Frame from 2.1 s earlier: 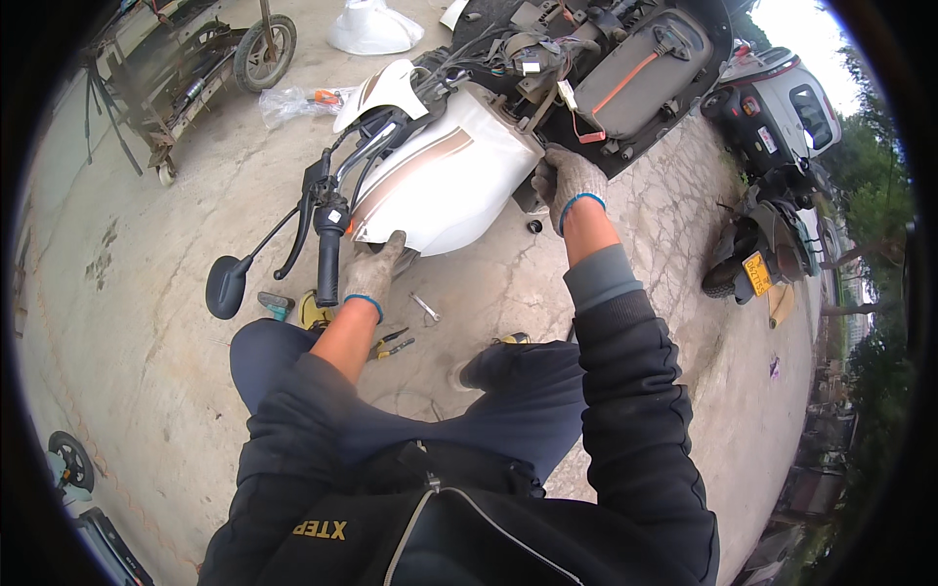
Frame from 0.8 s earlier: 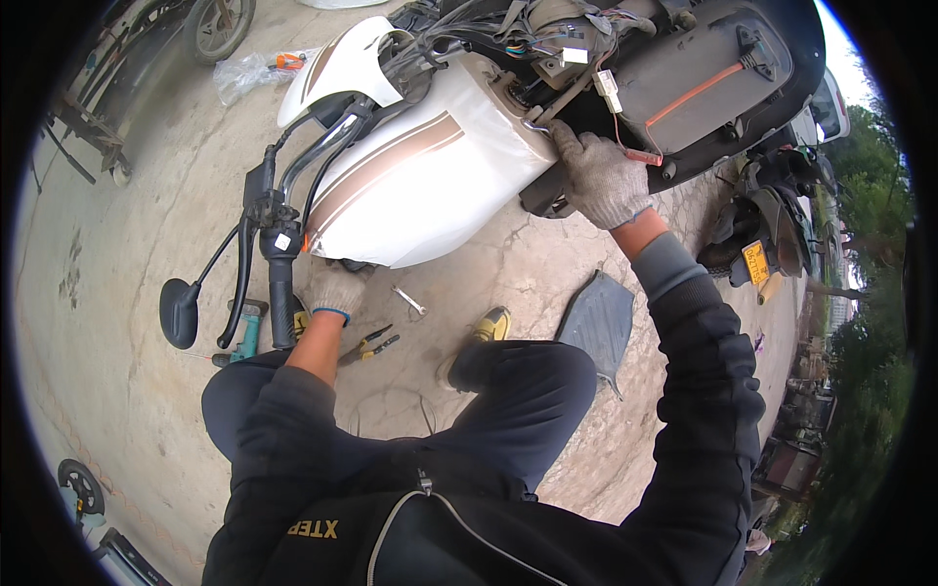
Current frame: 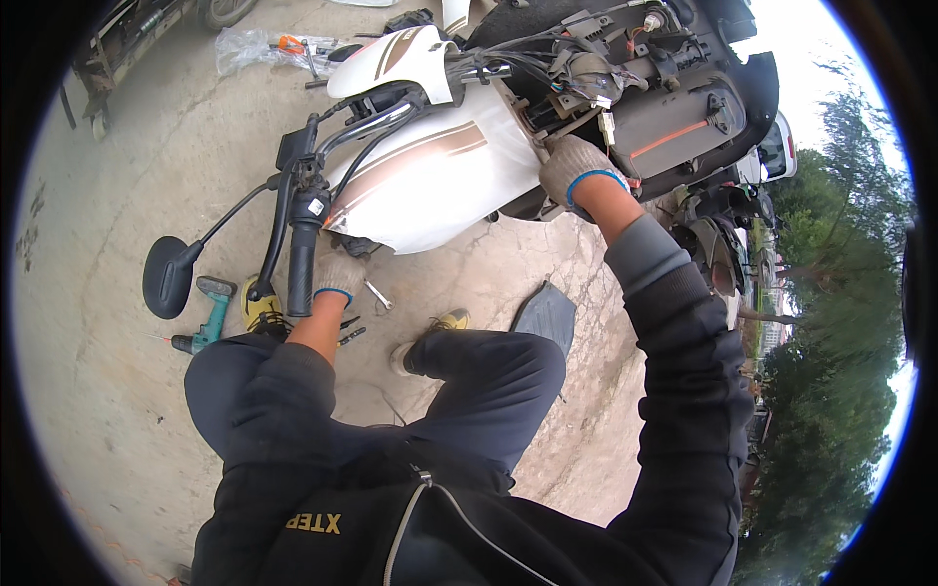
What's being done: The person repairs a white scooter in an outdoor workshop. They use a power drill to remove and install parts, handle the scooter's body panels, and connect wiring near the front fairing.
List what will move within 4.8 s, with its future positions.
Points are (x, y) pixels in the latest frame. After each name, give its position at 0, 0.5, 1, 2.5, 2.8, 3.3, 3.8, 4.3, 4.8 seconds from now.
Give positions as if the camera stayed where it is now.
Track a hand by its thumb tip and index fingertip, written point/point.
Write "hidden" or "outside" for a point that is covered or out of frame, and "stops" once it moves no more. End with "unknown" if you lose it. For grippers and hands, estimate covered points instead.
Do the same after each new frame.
silver ring wrench: (548, 144) (549, 154) (546, 150) (536, 159) (536, 151) (551, 166) (546, 184) (555, 183) (521, 156)
left hand: (369, 262)/(350, 244) (364, 257)/(344, 247) (366, 263)/(339, 250) (341, 254)/(316, 237) (329, 265)/(327, 255) (364, 306)/(331, 277) (495, 140)/(508, 113) (494, 110)/(490, 83) (496, 130)/(485, 89)
right hand: (551, 170)/(547, 162) (559, 180)/(552, 151) (558, 174)/(551, 149) (543, 189)/(541, 157) (561, 177)/(550, 136) (536, 195)/(539, 166) (555, 170)/(544, 152) (561, 173)/(550, 165) (513, 164)/(524, 147)

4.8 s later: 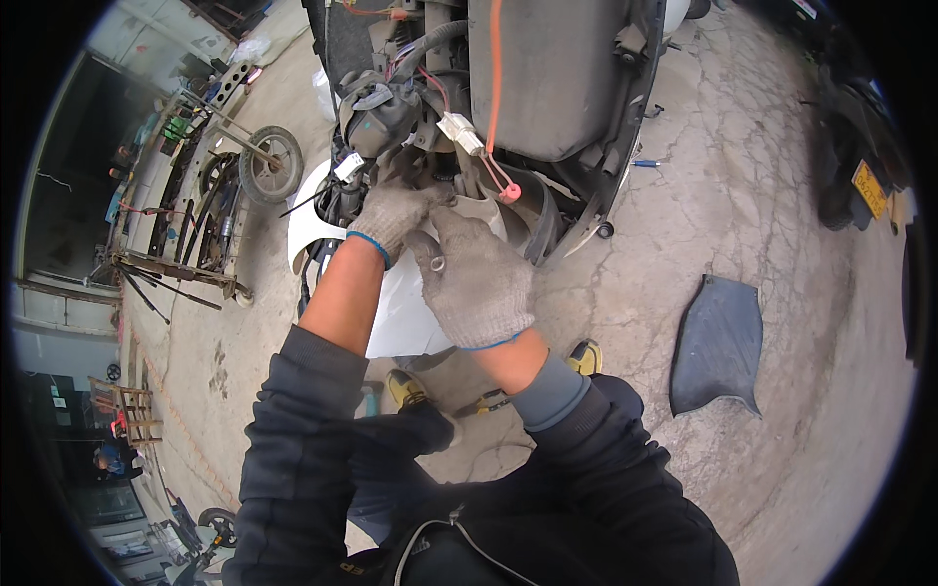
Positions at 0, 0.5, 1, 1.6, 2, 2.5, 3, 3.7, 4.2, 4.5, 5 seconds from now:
silver ring wrench: (435, 231) (506, 206) (448, 233) (467, 229) (427, 229) (505, 199) (432, 236) (426, 232) (498, 193) (469, 223) (492, 211)
left hand: (447, 194)/(426, 155) (454, 188)/(439, 160) (451, 189)/(442, 158) (448, 189)/(445, 172) (436, 206)/(443, 179) (447, 189)/(444, 158) (454, 181)/(434, 154) (451, 190)/(437, 161) (459, 184)/(446, 165) (454, 191)/(443, 169) (458, 184)/(440, 157)
right hand: (426, 249)/(435, 218) (519, 193)/(507, 199) (435, 255)/(441, 234) (459, 242)/(461, 220) (411, 261)/(411, 230) (521, 189)/(508, 192) (426, 268)/(412, 238) (417, 264)/(409, 235) (531, 170)/(518, 180) (459, 231)/(464, 213) (495, 201)/(482, 198)

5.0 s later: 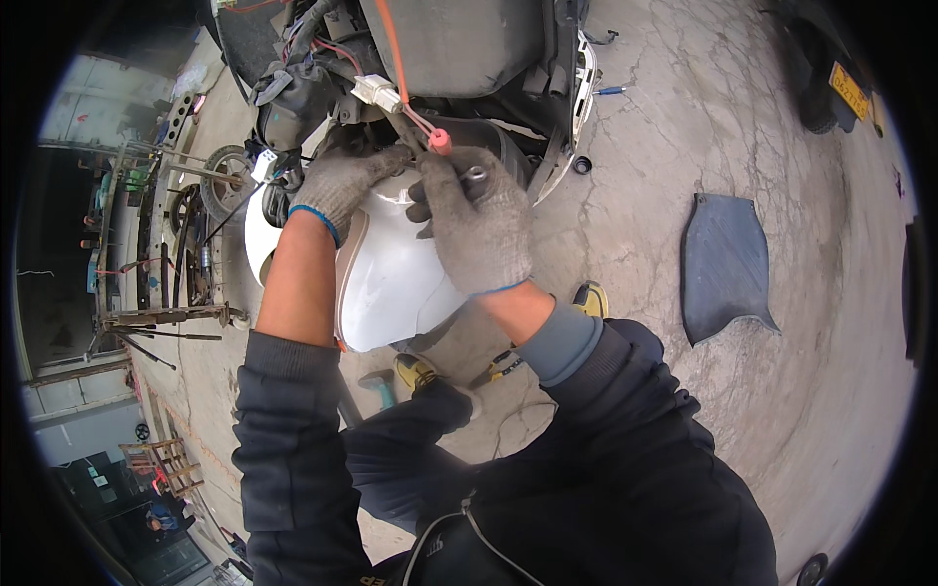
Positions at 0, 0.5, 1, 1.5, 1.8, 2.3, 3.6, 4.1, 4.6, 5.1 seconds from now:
silver ring wrench: (443, 170) (413, 182) (444, 142) (380, 215) (440, 149) (389, 209) (427, 174) (437, 144) (373, 221) (454, 148)
left hand: (404, 152)/(383, 129) (390, 161)/(380, 131) (384, 153)/(377, 132) (391, 153)/(376, 129) (389, 152)/(376, 124) (390, 159)/(378, 132) (392, 164)/(389, 137) (383, 155)/(378, 134) (391, 152)/(377, 128) (405, 154)/(392, 144)
right hand: (443, 159)/(430, 159) (394, 196)/(405, 171) (450, 134)/(441, 131) (368, 253)/(360, 220) (432, 151)/(421, 147) (384, 237)/(375, 215) (414, 179)/(412, 172) (472, 113)/(455, 124) (373, 267)/(360, 232) (474, 129)/(468, 137)

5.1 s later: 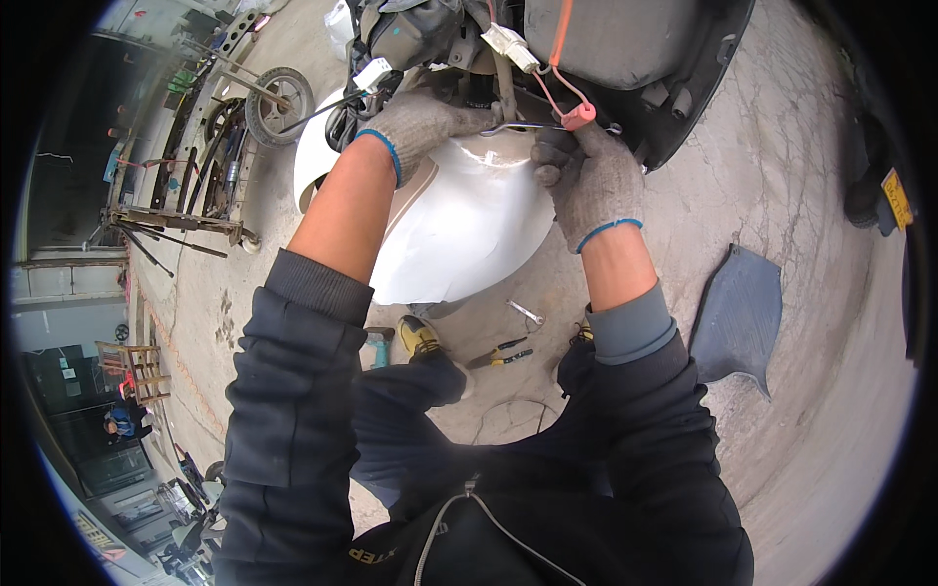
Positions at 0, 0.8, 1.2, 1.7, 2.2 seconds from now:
silver ring wrench: (545, 127) (555, 124) (542, 145) (541, 133) (477, 165)
left hand: (492, 117)/(476, 105) (507, 118)/(483, 91) (509, 121)/(474, 95) (509, 112)/(484, 86) (509, 118)/(477, 88)
right hand: (573, 116)/(561, 121) (589, 111)/(569, 114) (541, 147)/(539, 130) (555, 141)/(547, 123) (452, 198)/(465, 158)

